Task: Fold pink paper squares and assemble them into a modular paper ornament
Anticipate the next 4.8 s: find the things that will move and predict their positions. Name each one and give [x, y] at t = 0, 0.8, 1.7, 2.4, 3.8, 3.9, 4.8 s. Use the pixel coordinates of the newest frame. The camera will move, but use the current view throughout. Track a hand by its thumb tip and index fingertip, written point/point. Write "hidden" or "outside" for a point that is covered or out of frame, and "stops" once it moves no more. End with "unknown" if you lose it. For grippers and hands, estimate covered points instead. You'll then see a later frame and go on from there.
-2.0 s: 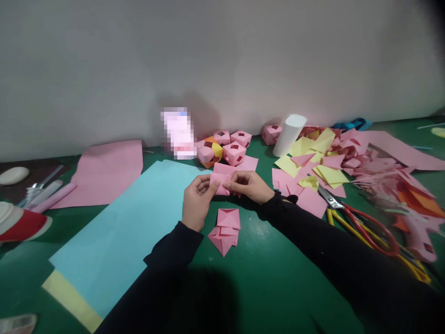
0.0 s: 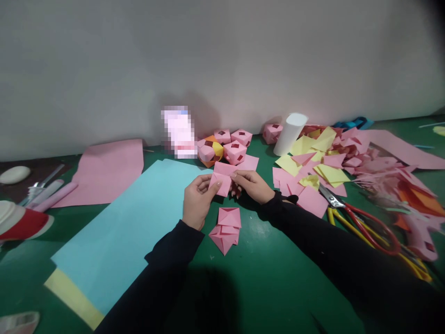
folded pink paper unit: [220, 184] [219, 184] [214, 177] [215, 176] [218, 181] [218, 181] [220, 185]
left hand: [224, 181]/[217, 177] [223, 181]/[216, 177] [216, 177]/[211, 176] [215, 176]/[210, 174] [223, 181]/[215, 174] [223, 181]/[215, 174] [219, 177]/[219, 182]
right hand: [228, 174]/[233, 188] [223, 184]/[230, 196] [217, 189]/[225, 197] [219, 187]/[226, 195] [225, 175]/[230, 184] stops

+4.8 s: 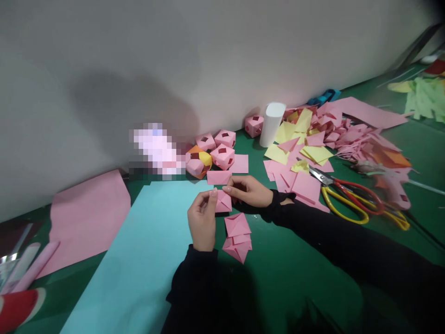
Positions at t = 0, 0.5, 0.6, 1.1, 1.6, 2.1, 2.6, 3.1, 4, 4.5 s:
folded pink paper unit: [222, 201] [223, 205] [222, 206] [222, 226] stops
folded pink paper unit: [219, 177] [219, 177] [219, 177] [219, 177] [218, 178] [216, 183] [218, 185] [217, 186] [224, 186] [227, 182]
left hand: [217, 191]/[218, 195] [219, 194]/[220, 203] [219, 195]/[221, 205] [204, 191]/[211, 188] [211, 189]/[215, 190] [212, 190]/[217, 191] [215, 191]/[215, 183] [215, 191]/[200, 175] [215, 194]/[205, 183] [218, 192]/[211, 185]
right hand: [223, 190]/[231, 196] [224, 191]/[232, 196] [224, 190]/[232, 196] [223, 214]/[235, 208] [226, 185]/[221, 175] [226, 186]/[225, 181] [227, 187]/[222, 184] [226, 193]/[226, 187] [230, 178]/[233, 176] [237, 169]/[239, 169]

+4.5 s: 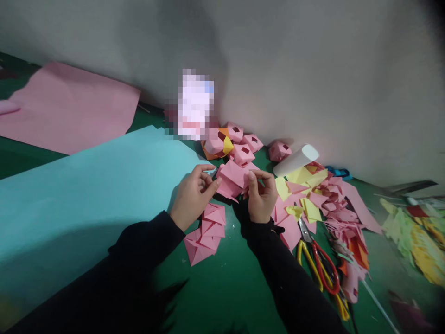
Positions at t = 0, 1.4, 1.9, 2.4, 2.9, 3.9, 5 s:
folded pink paper unit: [232, 179] [229, 182] [224, 183] [218, 179] [210, 176] [220, 183] [220, 184]
left hand: [221, 180]/[217, 171] [214, 186]/[220, 187] [226, 185]/[211, 178] [217, 175]/[205, 161] [213, 171]/[204, 165] [230, 184]/[222, 178] [230, 188]/[222, 182]
right hand: [252, 174]/[251, 176] [234, 185]/[237, 175] [239, 186]/[235, 176] [242, 181]/[242, 172] [229, 190]/[224, 183] [229, 187]/[230, 185] [221, 193]/[231, 177]

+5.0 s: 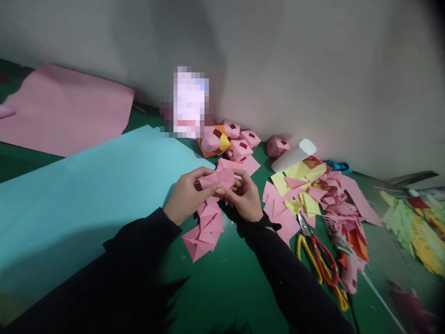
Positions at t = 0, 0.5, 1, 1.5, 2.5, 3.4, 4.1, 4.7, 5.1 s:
folded pink paper unit: [217, 181] [212, 179] [214, 179] [214, 179] [214, 180] [216, 181] [211, 178] [208, 177] [214, 181]
left hand: [226, 185]/[219, 179] [219, 179]/[211, 174] [218, 177]/[215, 181] [222, 180]/[218, 180] [221, 181]/[217, 180] [223, 184]/[219, 179] [219, 179]/[212, 175] [215, 176]/[210, 173] [219, 179]/[214, 172]
right hand: [217, 190]/[227, 174] [222, 183]/[224, 188] [223, 182]/[226, 189] [223, 183]/[228, 190] [227, 179]/[228, 187] [228, 179]/[232, 189] [218, 185]/[222, 196] [217, 188]/[222, 196] [229, 176]/[230, 184]

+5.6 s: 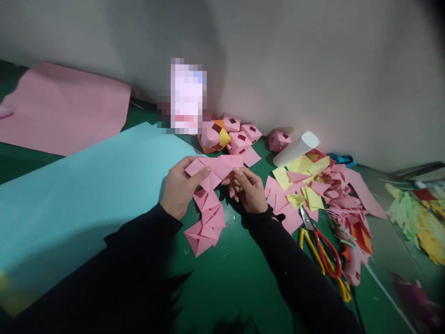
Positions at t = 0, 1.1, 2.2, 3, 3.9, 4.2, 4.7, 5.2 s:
folded pink paper unit: [210, 172] [214, 179] [212, 180] [212, 181] [212, 183] [211, 183] [209, 180] [207, 177]
left hand: [213, 168]/[207, 163] [225, 178]/[218, 178] [219, 173]/[215, 173] [220, 175]/[216, 174] [222, 176]/[219, 168] [222, 177]/[214, 162] [218, 175]/[208, 156] [215, 170]/[206, 156]
right hand: [236, 170]/[229, 175] [219, 183]/[231, 190] [221, 181]/[226, 189] [221, 182]/[226, 189] [225, 176]/[229, 192] [223, 178]/[228, 192] [220, 181]/[224, 194] [220, 182]/[223, 191]

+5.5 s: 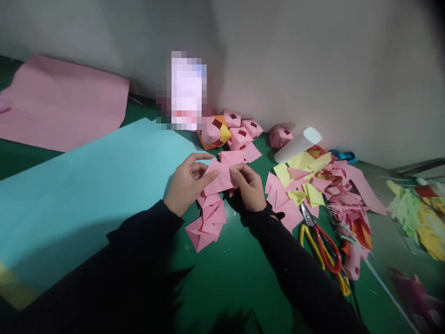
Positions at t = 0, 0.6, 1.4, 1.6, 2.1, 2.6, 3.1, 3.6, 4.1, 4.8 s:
left hand: [221, 172]/[215, 159] [221, 170]/[213, 158] [224, 172]/[216, 162] [222, 172]/[216, 162] [223, 173]/[217, 162] [226, 175]/[221, 166] [223, 173]/[218, 162] [222, 172]/[217, 164] [224, 175]/[218, 163] [225, 177]/[220, 167]
right hand: [231, 168]/[230, 177] [237, 168]/[231, 177] [231, 172]/[228, 181] [227, 174]/[227, 182] [220, 180]/[228, 184] [221, 182]/[233, 187] [226, 176]/[227, 185] [225, 177]/[230, 185] [225, 177]/[230, 186] [231, 170]/[233, 180]

